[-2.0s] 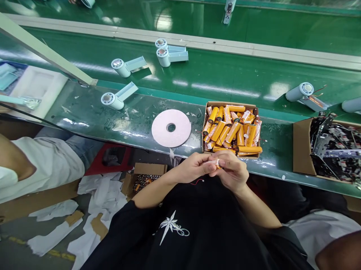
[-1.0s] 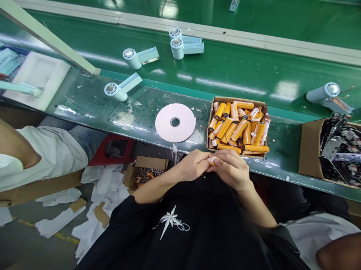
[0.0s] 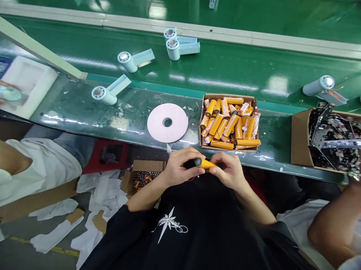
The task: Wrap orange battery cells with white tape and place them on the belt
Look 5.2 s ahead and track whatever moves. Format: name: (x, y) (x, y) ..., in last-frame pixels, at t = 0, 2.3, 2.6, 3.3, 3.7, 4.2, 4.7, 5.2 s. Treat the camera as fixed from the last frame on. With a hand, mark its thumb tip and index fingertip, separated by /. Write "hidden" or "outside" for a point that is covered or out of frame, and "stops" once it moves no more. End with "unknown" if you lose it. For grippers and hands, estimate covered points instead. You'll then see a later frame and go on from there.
white tape roll: (168, 122) (168, 122) (168, 122) (155, 115) (162, 119) (178, 114) (183, 105) (184, 105)
orange battery cell: hidden hidden hidden hidden (221, 116) (223, 114) (227, 103) (228, 105)

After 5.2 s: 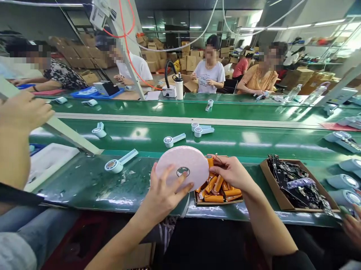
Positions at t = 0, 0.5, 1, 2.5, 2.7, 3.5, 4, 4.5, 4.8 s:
white tape roll: (182, 170) (185, 170) (152, 182) (152, 182) (152, 182) (151, 185) (156, 190) (163, 177) (183, 179)
orange battery cell: (210, 164) (225, 161) (261, 166) hidden hidden (239, 147) stops
light blue fan housing: (202, 131) (202, 131) (202, 131) (218, 140) (226, 136) (234, 143) stops
light blue fan housing: (199, 126) (199, 126) (199, 126) (199, 126) (199, 126) (179, 163) (187, 161) stops
light blue fan housing: (173, 140) (173, 140) (173, 140) (173, 140) (191, 139) (138, 160) stops
left hand: (180, 188)/(191, 184) (195, 187)/(196, 172) (183, 156)/(183, 154) (211, 136)/(208, 128) (193, 141)/(192, 137) (149, 196)/(151, 179) (152, 207)/(154, 198) (166, 201)/(162, 182) (169, 198)/(183, 185)
right hand: (207, 168)/(204, 164) (218, 159)/(229, 153) (258, 170)/(264, 166) (222, 144)/(220, 143) (229, 139)/(231, 138) (181, 170)/(171, 167) (170, 237)/(173, 240) (225, 179)/(228, 170) (225, 183)/(225, 175)

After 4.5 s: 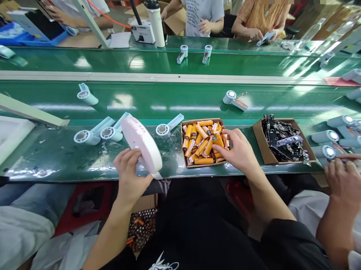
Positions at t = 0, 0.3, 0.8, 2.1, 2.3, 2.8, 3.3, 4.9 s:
white tape roll: (141, 146) (166, 146) (162, 146) (142, 161) (142, 161) (142, 161) (142, 161) (110, 152)
orange battery cell: (218, 141) (223, 143) (201, 144) (238, 106) (211, 95) (196, 104) (197, 110) (238, 89)
light blue fan housing: (168, 127) (168, 127) (168, 127) (188, 105) (187, 105) (189, 105) (192, 107) (229, 88)
left hand: (153, 168)/(143, 151) (156, 165)/(168, 152) (164, 166)/(170, 154) (181, 107)/(189, 106) (180, 110)/(186, 112) (190, 104)/(190, 104) (190, 98)/(193, 94) (140, 167)/(124, 153)
right hand: (215, 143)/(219, 134) (215, 147)/(215, 139) (196, 151)/(198, 143) (233, 108)/(245, 95) (208, 99)/(212, 89) (196, 109)/(194, 102) (194, 115)/(193, 109) (170, 190)/(171, 179)

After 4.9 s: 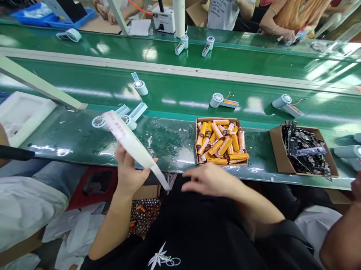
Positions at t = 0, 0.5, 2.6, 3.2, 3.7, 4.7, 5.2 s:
white tape roll: (127, 140) (171, 142) (162, 151) (162, 151) (162, 151) (162, 151) (153, 149)
orange battery cell: hidden (218, 128) (296, 164) (215, 101) (210, 106) (226, 106) (237, 106)
light blue fan housing: (139, 85) (139, 85) (176, 83) (204, 105) (206, 106) (225, 96) (228, 102)
left hand: (153, 158)/(140, 142) (169, 160)/(173, 146) (186, 87)/(183, 83) (207, 102)/(204, 100) (210, 101)/(207, 98) unknown
right hand: (182, 185)/(183, 174) (215, 129)/(211, 118) (290, 165)/(308, 164) (210, 103)/(211, 95) (207, 111)/(207, 104) (226, 106)/(228, 106) (166, 194)/(168, 195)

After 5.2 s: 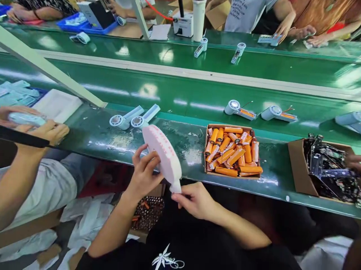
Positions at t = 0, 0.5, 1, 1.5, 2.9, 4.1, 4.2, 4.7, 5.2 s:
white tape roll: (162, 153) (172, 153) (182, 153) (186, 152) (208, 149) (172, 152) (163, 150) (159, 148) (159, 148)
orange battery cell: hidden hidden (237, 135) (247, 143) (278, 149) (289, 150) (293, 155) (342, 175) (241, 99)
light blue fan housing: (144, 118) (144, 118) (144, 118) (144, 118) (144, 118) (144, 118) (144, 118) (159, 115) (213, 103)
right hand: (170, 199)/(172, 200) (212, 152)/(205, 148) (243, 135)/(238, 130) (240, 144)/(238, 131) (275, 152)/(269, 136) (284, 155)/(296, 146) (286, 157)/(299, 147) (343, 175)/outside (238, 100)/(240, 93)

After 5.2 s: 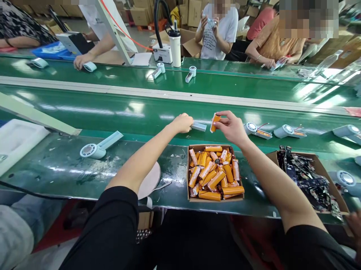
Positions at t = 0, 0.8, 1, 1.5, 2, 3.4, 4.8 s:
white tape roll: (146, 178) (146, 178) (146, 178) (135, 182) hidden (151, 185) (144, 177)
orange battery cell: (215, 123) (200, 130) (200, 128) (207, 136) stops
orange battery cell: hidden hidden hidden hidden (202, 169) (200, 182) (194, 122)
light blue fan housing: (193, 124) (197, 128) (197, 126) (198, 133) stops
light blue fan housing: (99, 148) (99, 148) (99, 148) (99, 148) (99, 148) (99, 148) (182, 128)
left hand: (190, 130)/(191, 130) (197, 119)/(199, 119) (195, 121)/(196, 117) (135, 205)/(138, 186) unknown
right hand: (213, 124)/(215, 116) (200, 132)/(197, 129) (200, 131)/(198, 129) (205, 170)/(198, 163) (205, 171)/(198, 166) (196, 188)/(200, 173) (192, 125)/(191, 116)

